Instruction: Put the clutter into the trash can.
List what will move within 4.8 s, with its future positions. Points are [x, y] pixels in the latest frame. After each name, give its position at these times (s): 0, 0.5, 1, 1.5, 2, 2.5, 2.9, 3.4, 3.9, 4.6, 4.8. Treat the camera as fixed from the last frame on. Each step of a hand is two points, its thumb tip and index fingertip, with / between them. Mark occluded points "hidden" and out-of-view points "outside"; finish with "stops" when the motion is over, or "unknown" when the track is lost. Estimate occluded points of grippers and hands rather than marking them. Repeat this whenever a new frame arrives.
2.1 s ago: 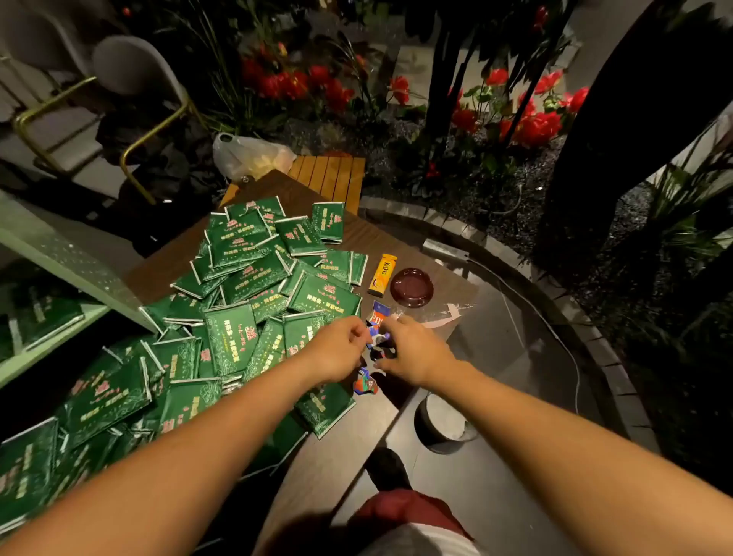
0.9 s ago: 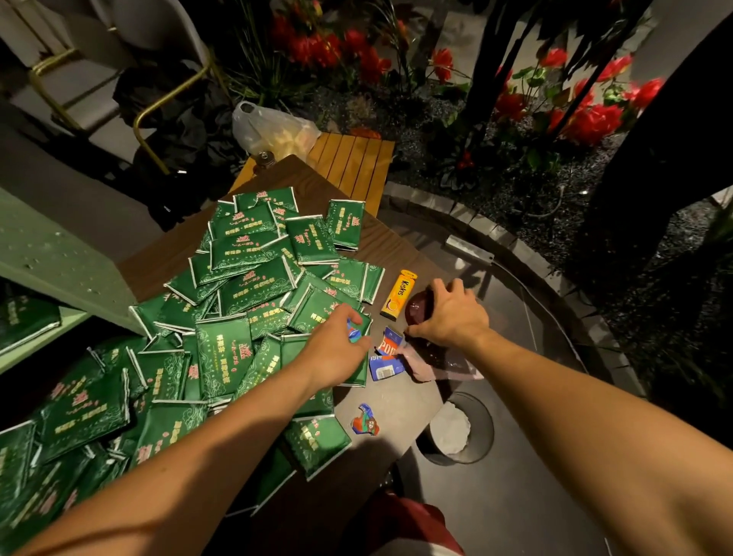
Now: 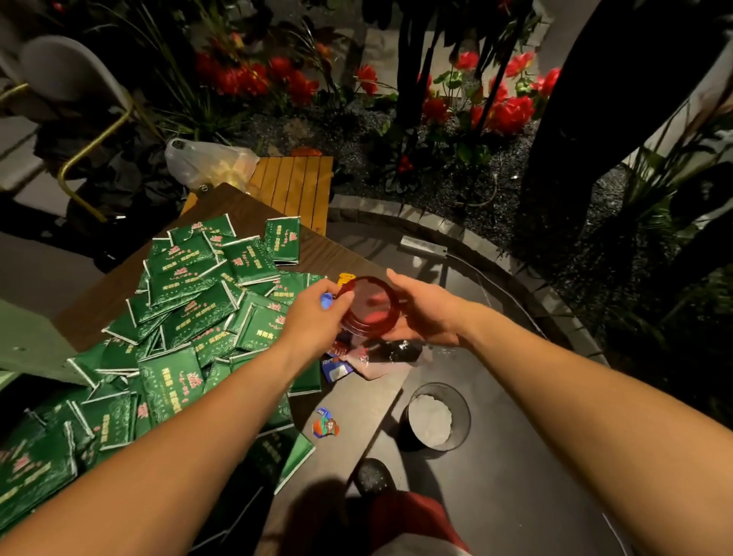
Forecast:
round red plastic lid: [369, 306] [334, 316] [453, 394] [472, 427] [443, 434] [432, 423] stops
pink and clear plastic wrapper: [380, 360] [383, 354] [482, 460] [496, 442] [459, 441] [459, 424] hidden hidden hidden hidden hidden
small blue wrapper scrap: [328, 300] [295, 314] [413, 373] [426, 404] [435, 425] [422, 406] stops
crumpled multicolored wrapper: [325, 424] [325, 424] [325, 424] [325, 424] [325, 424] [325, 424] [325, 424] [325, 424] [325, 426] [324, 398] hidden
left hand: [350, 290]/[349, 301] [310, 317]/[306, 322] [435, 406]/[429, 408] [453, 421]/[446, 419] [446, 420]/[447, 426] [443, 425]/[443, 410] [466, 406]/[470, 403] [422, 399]/[431, 398] [318, 431]/[315, 406] [333, 399]/[316, 384] [312, 375]/[321, 365]
right hand: [381, 278]/[368, 303] [398, 355]/[402, 353] [477, 391]/[461, 399] [494, 435]/[506, 431] [457, 432]/[468, 432] [466, 429]/[465, 427] [495, 421]/[491, 420] [456, 406]/[447, 410] [357, 402]/[343, 362] [349, 376]/[350, 368] [339, 361]/[338, 363]

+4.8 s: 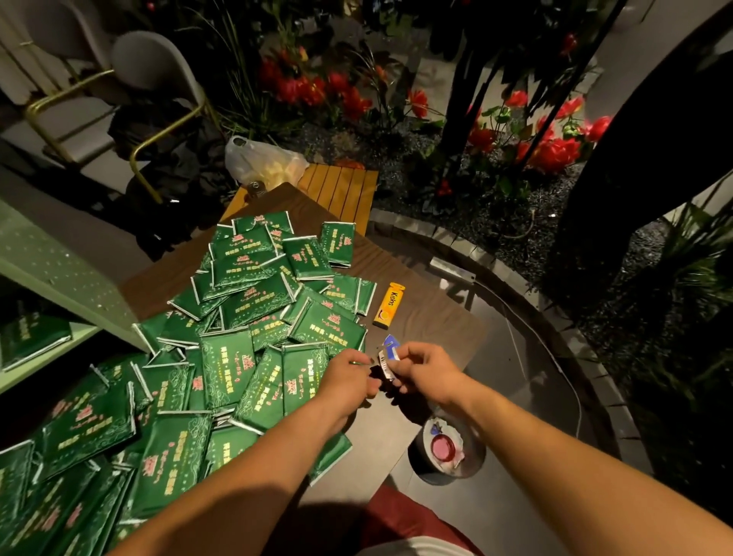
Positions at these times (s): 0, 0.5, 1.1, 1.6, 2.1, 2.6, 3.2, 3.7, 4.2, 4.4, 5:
blue wrapper with barcode: [387, 365] [410, 357] [397, 373] [383, 367] [350, 347] hidden hidden [500, 406] [470, 449] [464, 440] [452, 436]
blue and orange wrapper: [391, 345] [391, 345] [392, 342] [392, 342] [390, 346] [419, 344] hidden hidden hidden hidden hidden
yellow candy box: [389, 304] [389, 304] [389, 304] [389, 304] [389, 304] [390, 302] [438, 317] [516, 391] [477, 454] [468, 450] [458, 440]
left hand: [360, 374]/[369, 366] [368, 371]/[375, 371] [368, 371]/[374, 376] [379, 342]/[373, 362] [364, 332]/[357, 349] [402, 313]/[376, 303] [445, 335]/[429, 338] [501, 399]/[500, 400] [483, 463]/[477, 453] [474, 449]/[471, 447] [474, 410]/[473, 430]
right hand: [389, 365]/[388, 366] [420, 361]/[416, 360] [403, 371]/[415, 364] [383, 370]/[386, 358] [383, 358]/[389, 335] [411, 340]/[417, 342] [436, 310]/[429, 323] [513, 394]/[516, 394] [482, 460]/[487, 457] [475, 448]/[476, 455] [501, 451]/[496, 446]

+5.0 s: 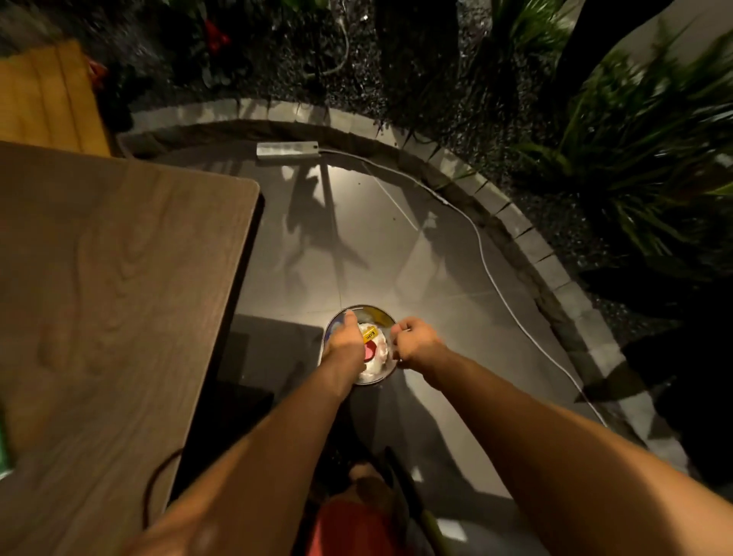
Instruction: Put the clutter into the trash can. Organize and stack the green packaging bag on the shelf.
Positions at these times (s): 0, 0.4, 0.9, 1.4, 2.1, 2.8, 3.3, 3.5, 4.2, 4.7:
left hand: [346, 311]/[362, 332] [320, 250]/[346, 294] unknown
right hand: [398, 340]/[390, 338] [394, 287]/[385, 293] unknown

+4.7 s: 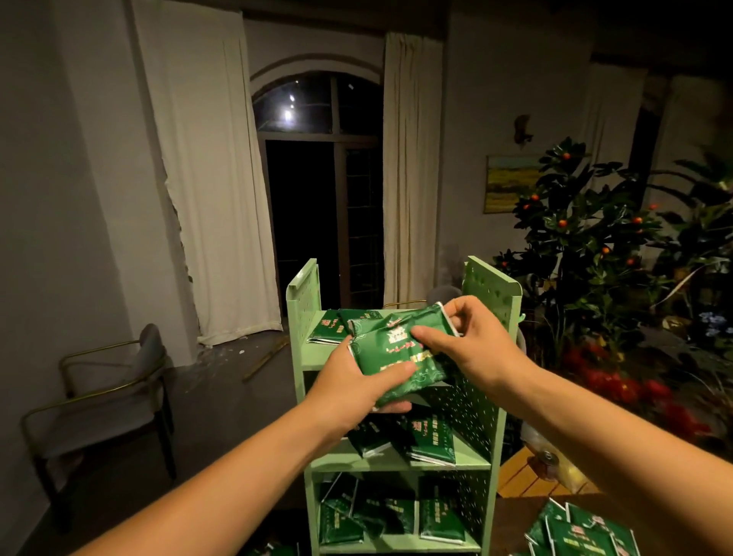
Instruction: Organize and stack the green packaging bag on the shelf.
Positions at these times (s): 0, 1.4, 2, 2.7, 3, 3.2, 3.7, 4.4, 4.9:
green packaging bag: [401, 347] [342, 405] [342, 346] hidden hidden hidden hidden hidden hidden
stack of green packaging bags: [336, 326] [326, 318] [392, 310] [384, 322] [381, 311] [383, 290] [340, 308] [327, 310] [328, 315]
left hand: [411, 364]/[400, 338] [330, 402]/[337, 395] [327, 315]/[349, 321] [370, 328]/[353, 303] [372, 324]/[353, 306] [389, 306]/[364, 302] [367, 347]/[360, 350] [361, 348]/[341, 339] [374, 352]/[366, 356]
right hand: [414, 331]/[434, 320] [328, 341]/[317, 327] [426, 304]/[403, 290] [406, 333]/[407, 302] [400, 312]/[415, 289] [377, 307]/[376, 314] [335, 306]/[358, 314] [352, 300]/[344, 319] [391, 329]/[382, 344]

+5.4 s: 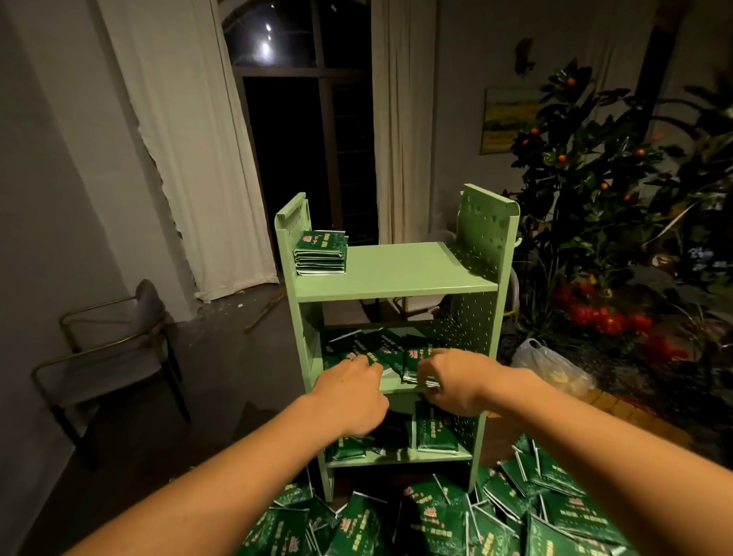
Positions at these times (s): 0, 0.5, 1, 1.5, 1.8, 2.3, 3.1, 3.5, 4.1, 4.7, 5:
green packaging bag: [415, 362] [405, 354] [408, 350] [452, 396] [413, 403] [351, 419] [332, 451] [332, 434] [377, 382] hidden hidden
green packaging bag: [372, 351] [372, 351] [364, 360] [374, 365] [364, 395] hidden hidden hidden hidden hidden hidden
stack of green packaging bags: [341, 347] [341, 347] [341, 347] [341, 347] [341, 347] [341, 347] [326, 342] [329, 355] [431, 374] [383, 355] [384, 346]
left hand: [383, 389]/[376, 372] [377, 393]/[371, 381] [374, 376]/[357, 331] [362, 367]/[362, 365] [392, 360]/[395, 383] [347, 417]/[339, 406] [324, 448]/[321, 427] [327, 432]/[333, 425] [384, 390]/[380, 383] [366, 367]/[354, 336] [373, 363]/[352, 345]
right hand: [427, 392]/[425, 386] [388, 370]/[403, 345] [416, 367]/[410, 354] [460, 364]/[450, 354] [422, 367]/[413, 369] [375, 383]/[377, 356] [341, 364]/[350, 344] [371, 365]/[366, 351] [410, 377]/[430, 357] [402, 370]/[405, 339] [406, 356]/[418, 336]

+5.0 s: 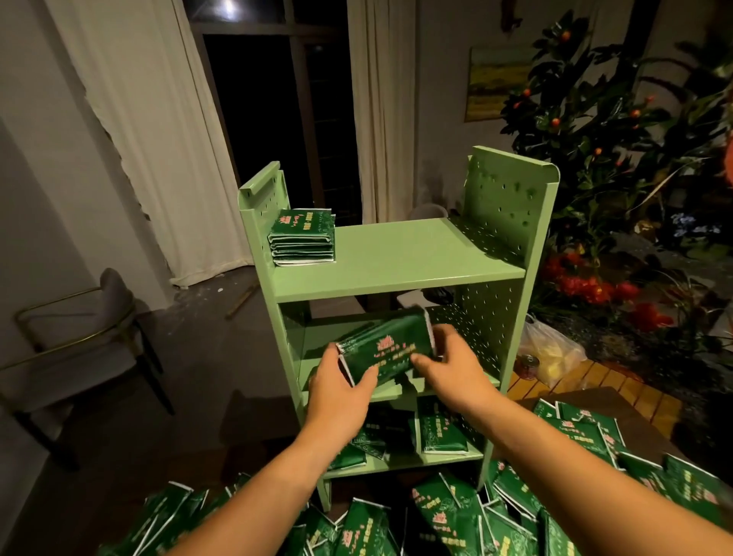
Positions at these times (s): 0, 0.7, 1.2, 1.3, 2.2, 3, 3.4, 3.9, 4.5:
stack of green packaging bags: [386, 347] [324, 350] stops
green packaging bag: [441, 429] [441, 429] [441, 429] [441, 429] [441, 429] [441, 429] [441, 429] [445, 476] outside
green packaging bag: hidden hidden hidden hidden hidden [389, 429] [389, 429] [396, 466] outside
left hand: [373, 366]/[346, 345] [363, 432]/[357, 409] [351, 431]/[341, 401] [350, 428]/[339, 392] [360, 432]/[361, 403] [395, 497]/[390, 456] [403, 467]/[390, 427] [380, 507]/[383, 484] outside
right hand: [410, 356]/[423, 331] [323, 350]/[355, 351] [359, 379]/[357, 378] [360, 432]/[347, 408] [376, 433]/[378, 414] [440, 495]/[436, 444] [444, 482]/[426, 445] [485, 505]/[476, 497] outside

